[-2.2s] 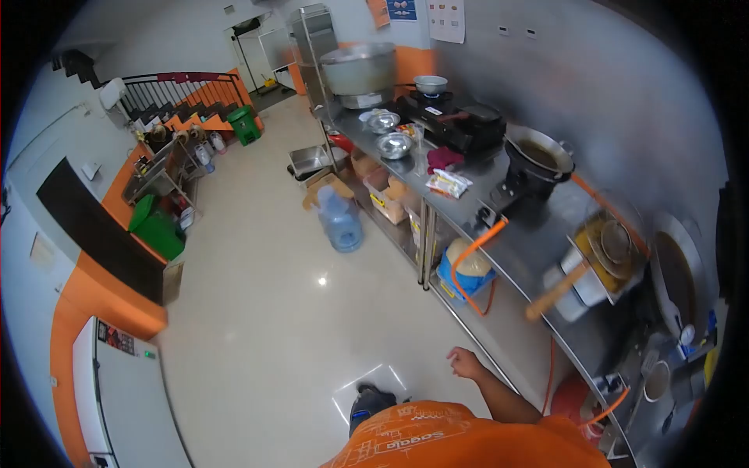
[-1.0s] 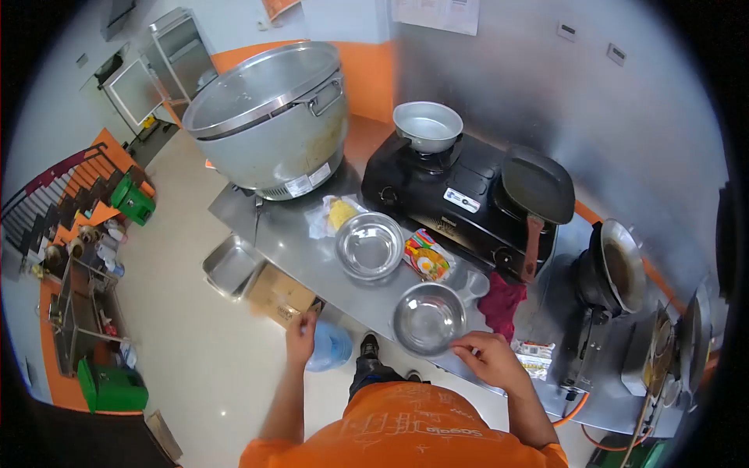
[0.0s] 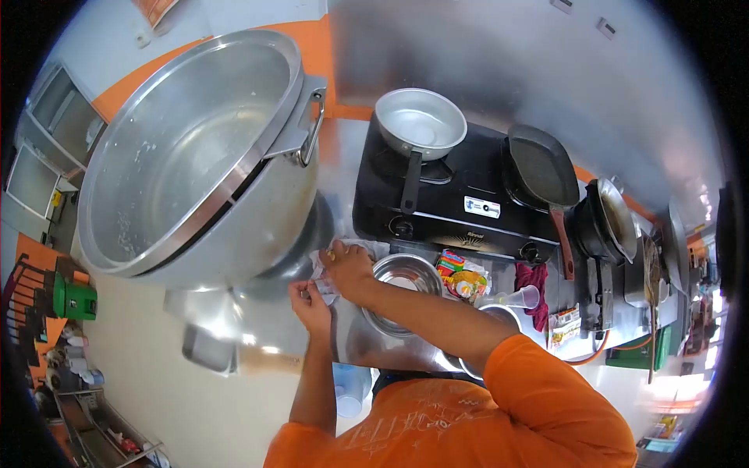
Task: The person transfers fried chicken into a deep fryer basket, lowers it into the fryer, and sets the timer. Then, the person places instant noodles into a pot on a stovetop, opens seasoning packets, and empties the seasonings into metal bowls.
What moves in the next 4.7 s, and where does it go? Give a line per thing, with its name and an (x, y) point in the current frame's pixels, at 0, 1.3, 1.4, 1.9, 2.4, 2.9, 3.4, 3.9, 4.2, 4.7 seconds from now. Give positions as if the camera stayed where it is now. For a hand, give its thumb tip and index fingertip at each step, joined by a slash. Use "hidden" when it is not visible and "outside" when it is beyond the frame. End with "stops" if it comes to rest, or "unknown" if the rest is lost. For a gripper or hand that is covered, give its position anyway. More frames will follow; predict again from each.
yellow instant noodle block: (337, 249) (333, 263) (334, 261) (332, 262) (326, 274) (417, 161) (414, 130) (422, 124) stops
left hand: (312, 279)/(310, 283) (311, 285)/(305, 277) (311, 285)/(305, 277) (314, 287)/(303, 279) (316, 287)/(304, 278) (318, 288)/(305, 278) (319, 288)/(308, 280) (318, 290)/(308, 282) (319, 288)/(308, 280) (328, 298)/(317, 284)
right hand: (332, 273)/(327, 252) (327, 276)/(334, 229) (330, 269)/(339, 225) (330, 262)/(342, 229) (329, 275)/(334, 244) (427, 150)/(419, 136) (405, 114)/(410, 89) (335, 274)/(334, 269) (337, 274)/(338, 268) (332, 286)/(331, 281)

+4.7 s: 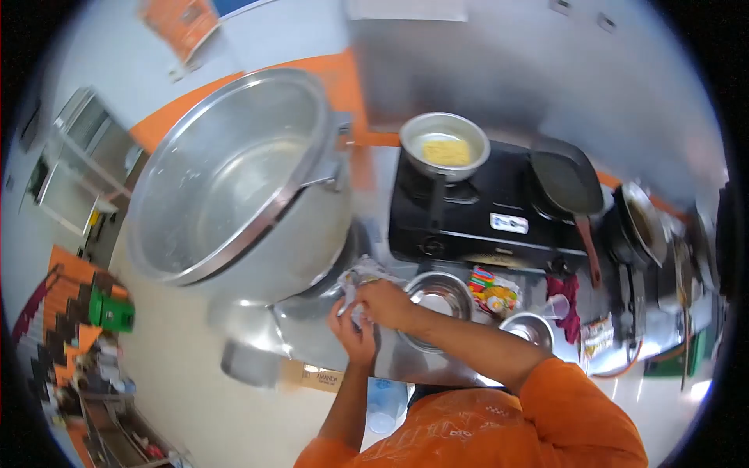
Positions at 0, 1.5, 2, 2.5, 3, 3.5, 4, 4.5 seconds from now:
opened white plastic noodle wrapper: (359, 281) (373, 294) stops
left hand: (363, 314)/(353, 301) (488, 443)/(481, 444) unknown
right hand: (367, 303)/(366, 299) (520, 419)/(519, 401) (572, 436)/(574, 434) (572, 435)/(572, 435) (567, 446)/(565, 445) (563, 453)/(561, 451) (563, 463)/(562, 461) (599, 377)/(599, 377)

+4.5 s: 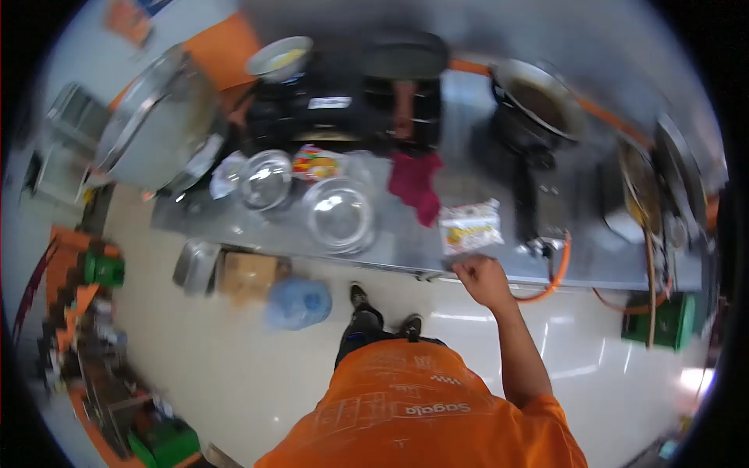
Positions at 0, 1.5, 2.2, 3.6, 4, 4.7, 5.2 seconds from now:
opened white plastic noodle wrapper: (228, 174) (232, 163) (232, 163) (217, 153) (233, 161) (231, 168) (234, 161)
clear sachet of dark sauce and oil: hidden hidden hidden (215, 159) (230, 174) stops
left hand: (332, 395)/(332, 395) (232, 170)/(233, 167) (235, 170)/(233, 169) (229, 168)/(229, 166) (231, 176)/(230, 171) (231, 174)/(228, 167) (237, 176)/(232, 165)
right hand: (460, 268)/(464, 271) (286, 227)/(288, 222) (279, 228)/(281, 222) (254, 200)/(258, 197) (267, 199)/(272, 198) stops

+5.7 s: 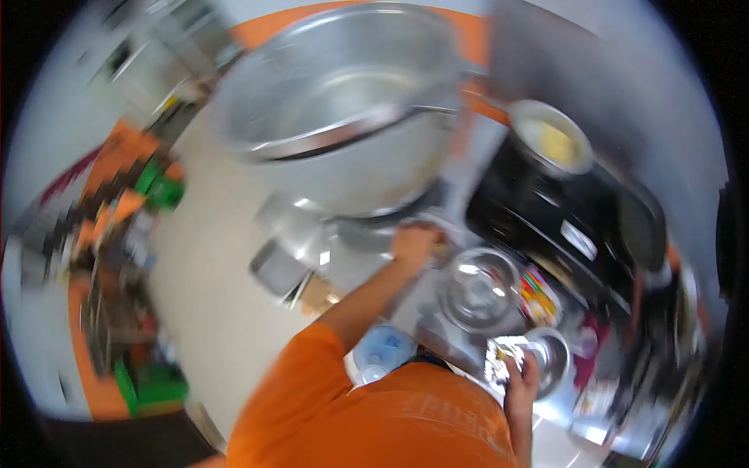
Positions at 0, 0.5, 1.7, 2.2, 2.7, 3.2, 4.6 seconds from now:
silver and yellow foil seasoning sachet: (504, 359) (504, 347) (502, 317) (487, 344) (468, 351) (478, 333) (474, 318)
clear sachet of dark sauce and oil: hidden hidden (438, 273) (408, 299) (415, 296) stops
left hand: (433, 241)/(433, 237) (433, 239)/(429, 233) (426, 265)/(425, 259) (404, 300)/(404, 282) (466, 350)/(477, 330) (475, 349)/(481, 311) (469, 289)/(474, 288)
right hand: (509, 357)/(511, 348) (507, 345)/(512, 335) (518, 319)/(516, 318) (495, 351)/(493, 352) (468, 349)/(460, 345) (495, 332)/(499, 333) (485, 297)/(485, 293)

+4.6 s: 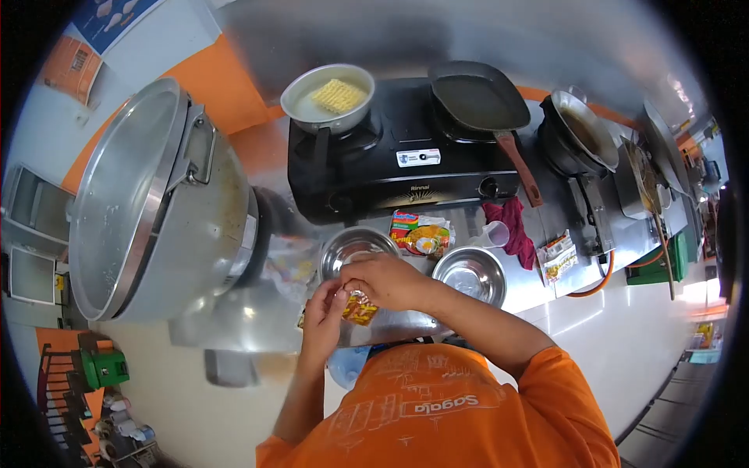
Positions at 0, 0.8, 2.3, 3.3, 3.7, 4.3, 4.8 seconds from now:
silver and yellow foil seasoning sachet: (357, 305) (358, 289) (337, 281) (349, 272) (355, 281) (340, 282) (359, 272)
left hand: (333, 286)/(342, 279) (312, 285)/(338, 277) (343, 275)/(337, 272) (338, 263)/(335, 262) (356, 275)/(349, 274) (340, 277)/(334, 281) (357, 262)/(340, 248)
right hand: (348, 284)/(348, 279) (350, 284)/(349, 281) (347, 275)/(347, 267) (353, 263)/(353, 259) (354, 263)/(358, 263) (371, 248)/(366, 243) (375, 280)/(368, 270)

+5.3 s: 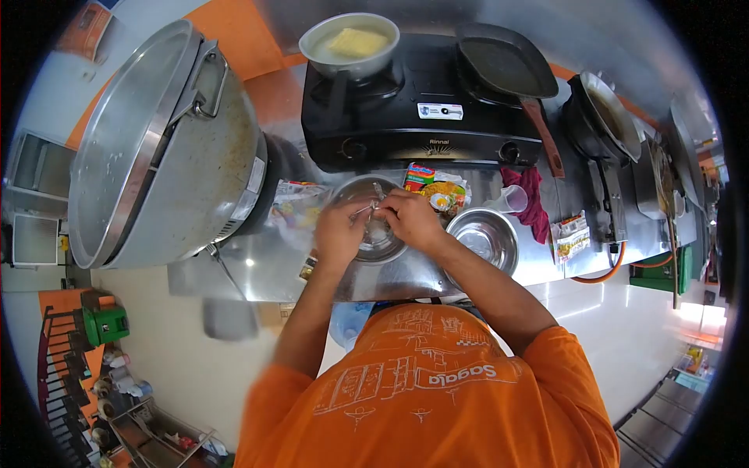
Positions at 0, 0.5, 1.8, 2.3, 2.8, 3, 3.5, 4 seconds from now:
silver and yellow foil seasoning sachet: (374, 208) (370, 210) (364, 211) (335, 215) (296, 221) (288, 212) (295, 214) (295, 214)
left hand: (369, 214)/(369, 204) (361, 214)/(363, 204) (367, 213)/(361, 199) (347, 211)/(342, 201) (305, 209)/(304, 210) (288, 208)/(284, 207) (279, 234)/(268, 224) (300, 235)/(290, 219)
right hand: (383, 208)/(383, 204) (380, 206)/(379, 203) (376, 208)/(374, 201) (384, 196)/(377, 188) (368, 206)/(361, 202) (327, 214)/(320, 212) (417, 181)/(418, 166) (445, 167)/(442, 150)

